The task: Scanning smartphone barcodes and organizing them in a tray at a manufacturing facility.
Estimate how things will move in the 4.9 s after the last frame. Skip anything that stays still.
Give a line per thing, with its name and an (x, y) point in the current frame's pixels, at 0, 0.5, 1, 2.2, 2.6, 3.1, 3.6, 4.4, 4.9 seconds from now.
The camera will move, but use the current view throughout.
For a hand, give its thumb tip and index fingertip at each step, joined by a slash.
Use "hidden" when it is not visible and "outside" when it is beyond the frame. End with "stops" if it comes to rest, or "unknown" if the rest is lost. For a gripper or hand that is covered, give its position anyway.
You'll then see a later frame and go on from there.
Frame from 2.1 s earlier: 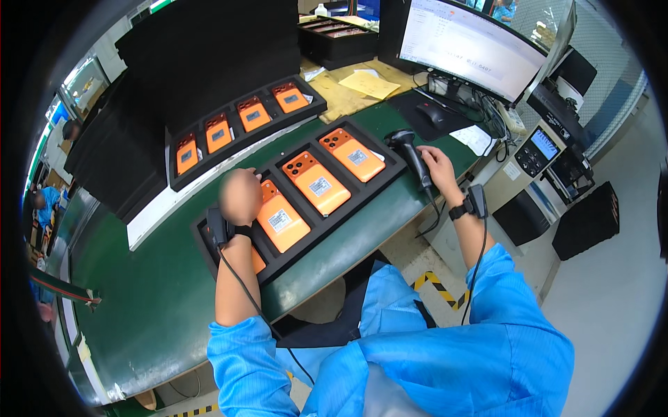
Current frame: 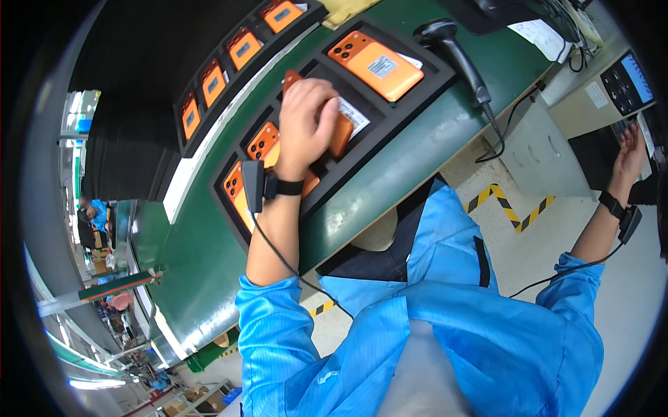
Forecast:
black barcode scanner: (457, 54) (457, 54) (457, 54) (463, 46) (467, 49) (479, 48) (470, 59) (275, 220) (481, 47)
orange smartphone: (273, 154) (287, 178) (278, 169) (284, 160) (283, 159) (279, 165) stops
white printed label: hidden (643, 157) (638, 151) (312, 149) (316, 150) (310, 154) stops
left hand: (340, 104)/(338, 100) (288, 159)/(285, 157) (300, 150)/(295, 145) (309, 154)/(309, 137) (313, 150)/(310, 133) (310, 150)/(312, 137) (314, 152)/(315, 141) (231, 154)/(227, 145) (262, 192)/(259, 190)
right hand: (639, 133)/(635, 124) (628, 122)/(623, 118) (625, 149)/(620, 146) (469, 39)/(460, 50) (477, 48)/(469, 56) (493, 52)/(476, 57) (498, 92)/(443, 53) (272, 205)/(271, 219) (484, 47)/(473, 54)

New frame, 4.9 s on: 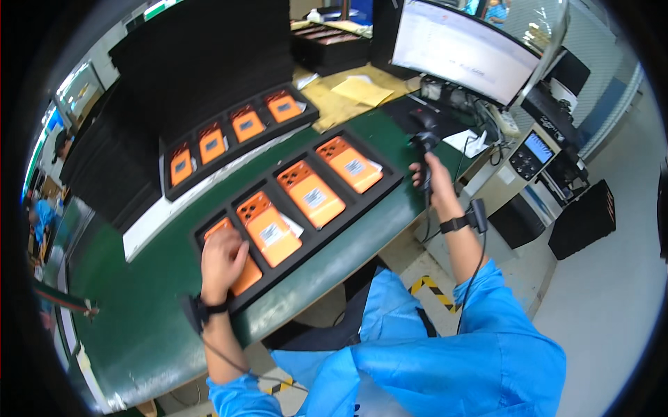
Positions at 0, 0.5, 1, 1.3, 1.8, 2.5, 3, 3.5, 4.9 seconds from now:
black barcode scanner: (426, 154) (412, 153) stops
white printed label: hidden hidden hidden hidden hidden (552, 190) (552, 193) (551, 194) (251, 255)
left hand: (244, 247)/(240, 245) (247, 260)/(242, 253) (246, 260)/(241, 255) (245, 259)/(240, 254) stops
right hand: (428, 154)/(420, 160) (423, 153)/(419, 150) (423, 156)/(417, 154) (423, 157)/(417, 154) (491, 183)/(488, 178) (540, 182)/(536, 183) (540, 185)/(534, 183) (539, 192)/(532, 190) (319, 236)/(318, 220)

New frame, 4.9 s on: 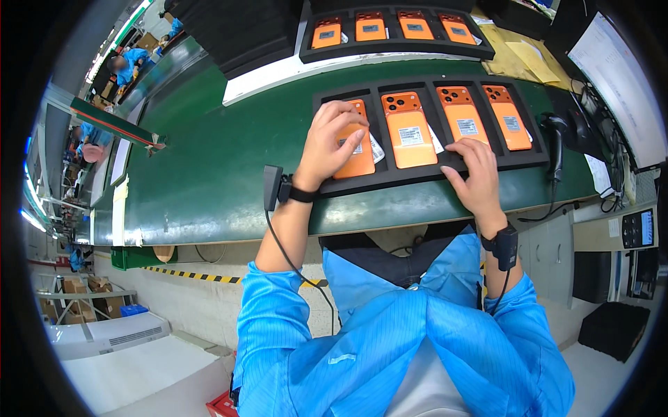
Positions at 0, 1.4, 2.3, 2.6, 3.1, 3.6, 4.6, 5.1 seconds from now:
black foam phone tray: (436, 127) (414, 22) (414, 17) (641, 113) (641, 113) (641, 113) hidden hidden
orange smartphone: (463, 119) (434, 24) (417, 15) (440, 19) (440, 19) (440, 19) hidden hidden
orange smartphone: (408, 129) (376, 18) (370, 17) (418, 18) (418, 18) (418, 18) hidden hidden
orange smartphone: (352, 140) (324, 18) (327, 22) (398, 20) (398, 20) (398, 20) hidden hidden
white printed label: (435, 141) (398, 27) hidden hidden hidden hidden hidden hidden
white printed label: (376, 149) (343, 26) hidden hidden hidden hidden hidden hidden
left hand: (363, 134)/(359, 133) (403, 35)/(400, 37) (391, 29)/(400, 46) (516, 114)/(501, 134) (535, 350)/(529, 348) (555, 354)/(547, 350) (604, 316)/(598, 316) (633, 294)/(631, 295)
right hand: (449, 166)/(457, 150) (485, 196)/(482, 195) (479, 199)/(482, 198) (463, 196)/(469, 196) (535, 364)/(536, 360) (528, 402)/(526, 398) (617, 346)/(613, 346) (637, 315)/(634, 315)

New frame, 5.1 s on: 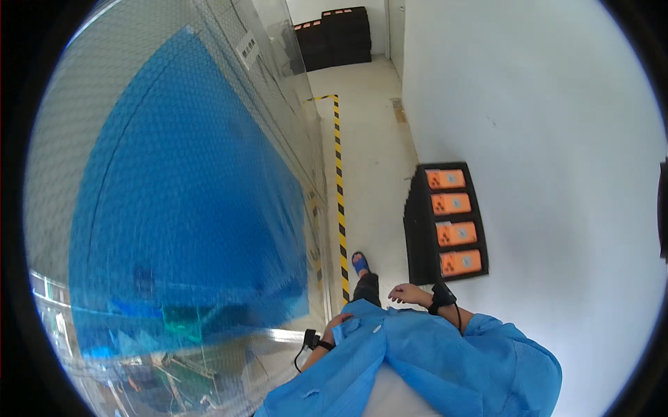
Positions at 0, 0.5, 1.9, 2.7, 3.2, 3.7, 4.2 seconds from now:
smartphone with dark screen: hidden hidden hidden hidden hidden (214, 56) (177, 62)
left hand: (349, 321)/(353, 316) (358, 201)/(363, 204) (337, 56)/(338, 60) (304, 55)/(304, 58) (266, 59)/(266, 63) (214, 54)/(217, 57) (175, 64)/(177, 64)
right hand: (391, 295)/(390, 299) (370, 179)/(370, 185) (357, 45)/(357, 49) (300, 41)/(302, 43) (260, 46)/(261, 48) (230, 58)/(231, 59) (203, 69)/(204, 70)

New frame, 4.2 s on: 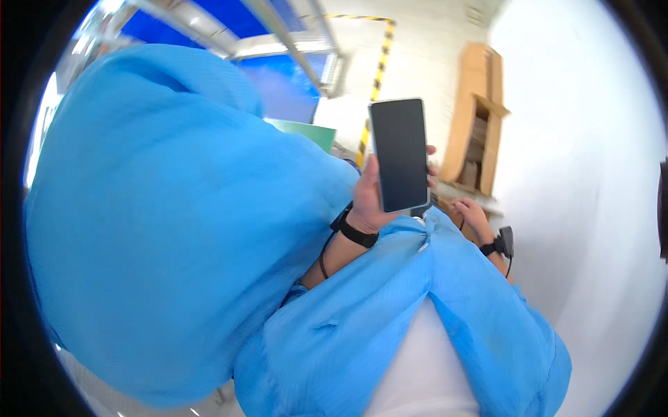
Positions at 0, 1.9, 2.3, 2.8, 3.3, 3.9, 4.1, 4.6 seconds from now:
left hand: (363, 150)/(415, 135) outside outside outside outside outside outside (151, 19)/(151, 21)
right hand: (454, 202)/(450, 203) outside outside outside outside outside outside outside

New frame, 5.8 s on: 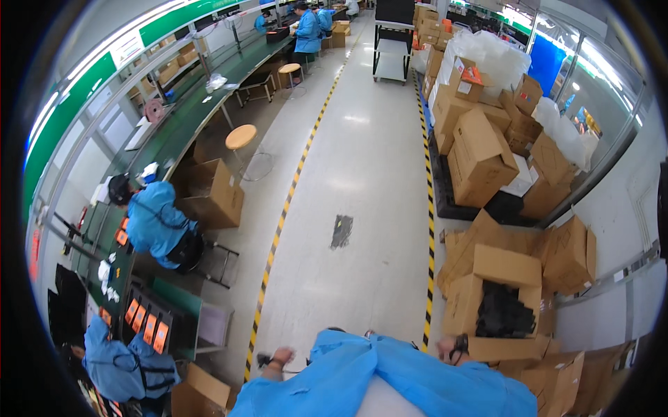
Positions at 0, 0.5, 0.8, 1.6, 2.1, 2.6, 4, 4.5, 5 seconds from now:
left hand: (295, 352)/(295, 355) (306, 247)/(307, 251) (332, 141)/(334, 145) (316, 116)/(315, 118) (325, 74)/(325, 77) (324, 79)/(324, 82) (334, 39)/(334, 39) (347, 38)/(347, 39) (370, 36)/(369, 36)
right hand: (434, 342)/(436, 347) (421, 239)/(423, 245) (415, 220)/(417, 226) (377, 105)/(378, 109) (377, 84)/(378, 87) (372, 62)/(373, 65) (367, 47)/(368, 48) (373, 41)/(374, 43) (390, 38)/(389, 39)

